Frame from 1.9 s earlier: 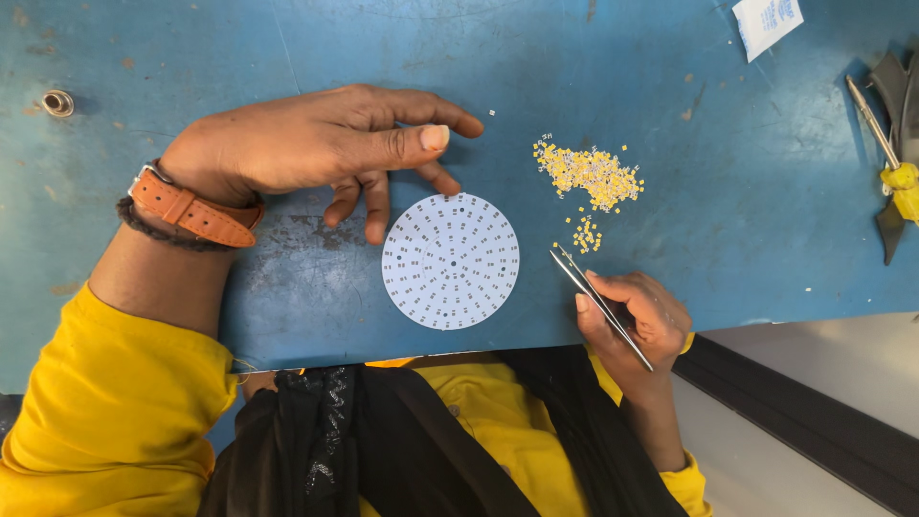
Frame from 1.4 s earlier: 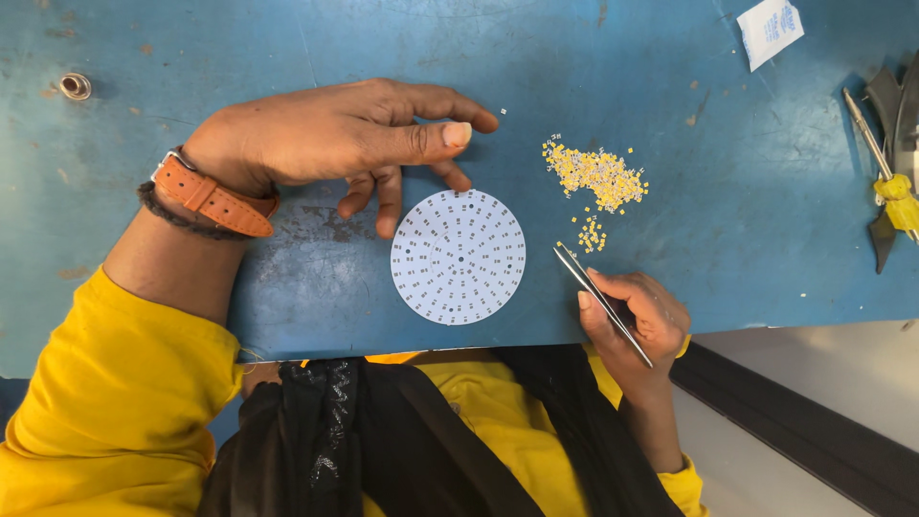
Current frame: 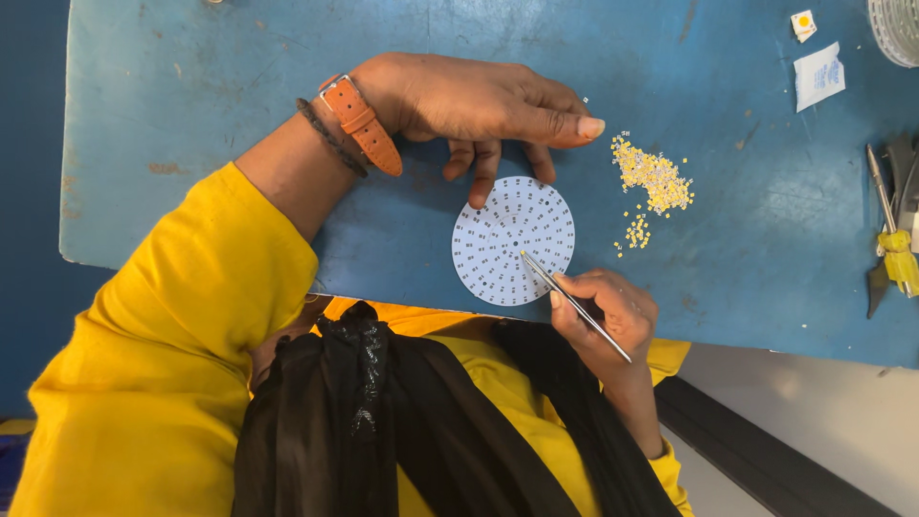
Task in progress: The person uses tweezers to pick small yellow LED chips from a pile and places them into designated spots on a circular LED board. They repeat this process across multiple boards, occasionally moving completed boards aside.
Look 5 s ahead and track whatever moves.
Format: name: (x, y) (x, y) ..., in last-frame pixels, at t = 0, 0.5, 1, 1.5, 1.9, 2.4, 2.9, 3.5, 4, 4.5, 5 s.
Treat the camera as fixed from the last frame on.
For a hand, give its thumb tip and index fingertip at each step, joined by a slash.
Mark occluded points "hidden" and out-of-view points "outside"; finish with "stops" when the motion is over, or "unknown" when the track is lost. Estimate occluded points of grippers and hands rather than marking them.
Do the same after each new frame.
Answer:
metal tweezers: (577, 306) (645, 289) (644, 288) (577, 325) (572, 326) (638, 314) (634, 325) (579, 335) (638, 327) stops
small yellow LED chip: hidden hidden (625, 219) (528, 266) stops
small yellow LED chip: hidden hidden hidden hidden hidden (613, 250) (597, 262) (533, 276) stops
left hand: (592, 130)/(580, 126) (571, 146)/(574, 136) (565, 151)/(573, 139) (579, 149)/(582, 139) (575, 152)/(576, 139) (563, 155)/(573, 139) (561, 155)/(568, 139) (569, 154)/(570, 140) (546, 158)/(554, 136) stops
right hand: (554, 293)/(564, 281) (631, 269)/(640, 263) (627, 270)/(635, 261) (553, 307)/(566, 297) (556, 308)/(571, 297) (619, 300)/(635, 288) (602, 308)/(616, 301) (555, 321)/(570, 309) (616, 310)/(635, 301) (609, 314)/(627, 302) (605, 320)/(625, 302)

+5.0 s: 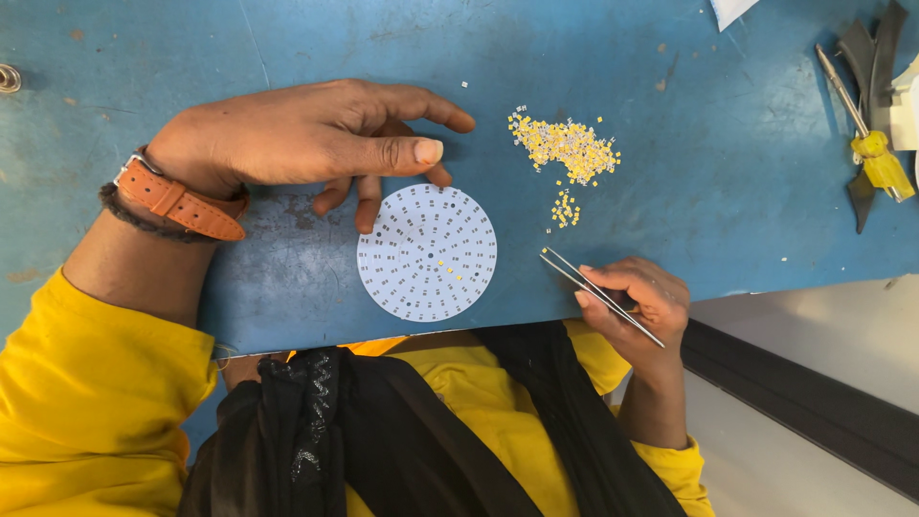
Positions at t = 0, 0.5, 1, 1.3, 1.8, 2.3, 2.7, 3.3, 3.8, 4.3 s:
metal tweezers: (603, 297) (604, 300) (583, 311) (557, 312) (620, 287) (616, 282) (510, 287) (592, 254) (606, 249) (518, 279)
left hand: (433, 159)/(461, 119) (431, 157)/(465, 122) (447, 149)/(474, 118) (452, 146)/(477, 120) (439, 162)/(465, 125) (441, 161)/(472, 121) (463, 139)/(483, 116) (452, 154)/(483, 119) (442, 158)/(474, 121) (461, 142)/(484, 116)
right hand: (574, 291)/(589, 270) (578, 296)/(590, 275) (555, 304)/(564, 288) (525, 304)/(535, 289) (597, 268)/(609, 259) (595, 266)/(606, 255) (486, 275)/(497, 263) (564, 238)/(574, 227) (584, 229)/(594, 217) (499, 264)/(509, 249)

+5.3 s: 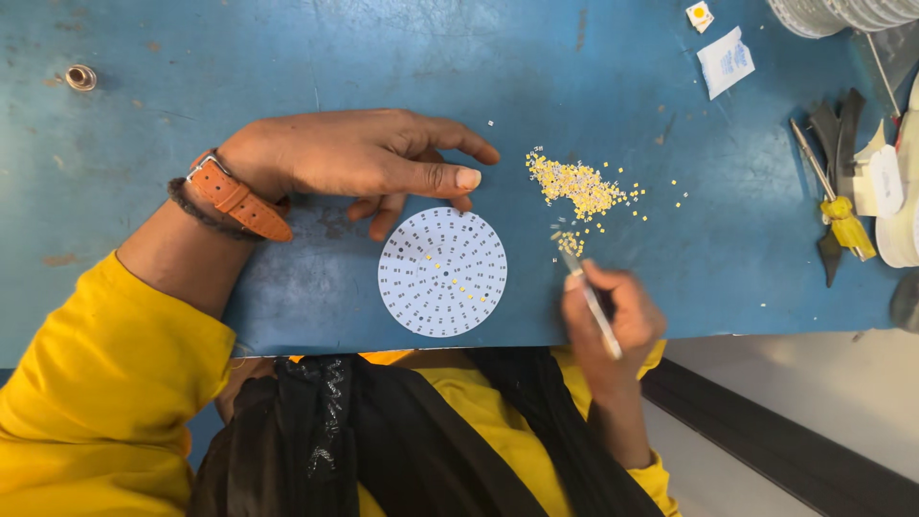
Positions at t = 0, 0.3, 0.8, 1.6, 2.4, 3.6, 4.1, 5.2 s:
metal tweezers: (592, 302) (587, 301) (573, 316) (635, 289) (566, 346) (581, 333) (571, 330) (547, 378)
left hand: (473, 184)/(494, 157) (471, 184)/(493, 155) (473, 185)/(495, 157) (480, 187)/(500, 155) (494, 189)/(505, 163) (468, 207)/(486, 172) (468, 210)/(486, 172) (473, 202)/(495, 167)
right hand: (581, 277)/(596, 268) (563, 284)/(573, 275) (551, 302)/(563, 288) (653, 284)/(633, 291) (538, 337)/(550, 324) (558, 313)/(576, 308) (551, 313)/(566, 303) (530, 357)/(546, 348)

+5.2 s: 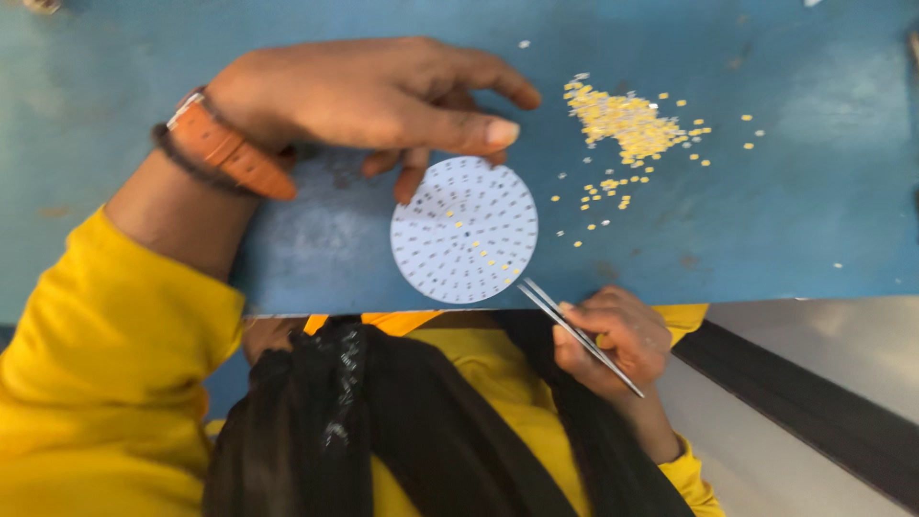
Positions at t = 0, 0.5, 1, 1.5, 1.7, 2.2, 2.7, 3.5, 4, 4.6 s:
metal tweezers: (582, 337) (622, 309) (624, 312) (619, 311) (629, 306) (528, 247) (615, 239) (608, 255) (608, 246) (612, 248)
left hand: (504, 141)/(530, 101) (497, 150)/(522, 106) (498, 152)/(524, 106) (499, 148)/(526, 107) (505, 140)/(530, 102) (531, 122)/(544, 95) (522, 150)/(543, 105) (518, 169)/(540, 123) stops
right hand: (564, 315)/(582, 306) (599, 291)/(620, 285) (599, 291)/(619, 284) (596, 294)/(615, 286) (601, 282)/(612, 274) (496, 231)/(512, 219) (588, 220)/(600, 210) (588, 229)/(599, 226) stops

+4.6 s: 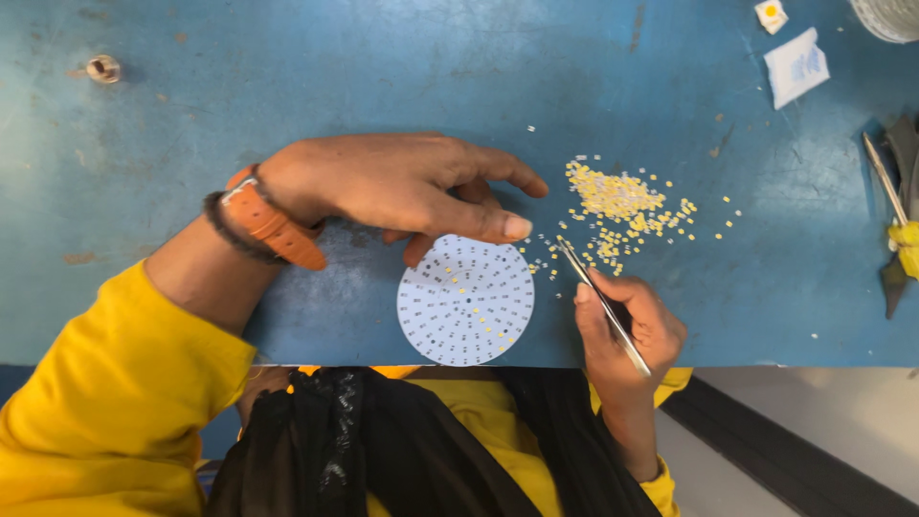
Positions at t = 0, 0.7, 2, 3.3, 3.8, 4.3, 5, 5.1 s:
metal tweezers: (605, 307) (517, 310) (586, 348) (601, 312) (614, 331) (582, 337) (629, 332) (620, 327)
left hand: (523, 238)/(541, 191) (564, 157)/(560, 160) (543, 178)/(544, 180) (531, 190)/(544, 176) (531, 183)/(540, 173) (536, 178)/(539, 172) (515, 207)/(537, 182) (518, 211)/(539, 185)
right hand: (582, 287)/(593, 279) (488, 294)/(504, 280) (556, 333)/(571, 322) (571, 306)/(587, 286) (575, 320)/(586, 305) (549, 335)/(558, 318) (598, 315)/(608, 299) (591, 310)/(604, 296)

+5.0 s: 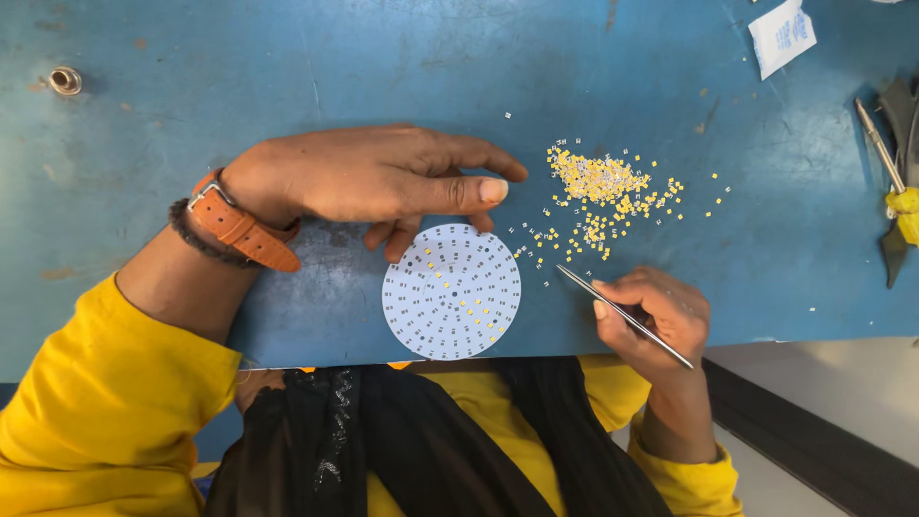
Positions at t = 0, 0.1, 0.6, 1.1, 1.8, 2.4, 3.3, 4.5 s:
metal tweezers: (625, 316) (614, 311) (604, 310) (606, 308) (593, 343) (593, 340) (610, 297) (604, 296)
right hand: (592, 299)/(602, 284) (585, 295)/(597, 281) (574, 301)/(588, 280) (573, 299)/(587, 275) (557, 328)/(568, 313) (560, 327)/(574, 305) (582, 291)/(595, 269) (574, 285)/(588, 271)

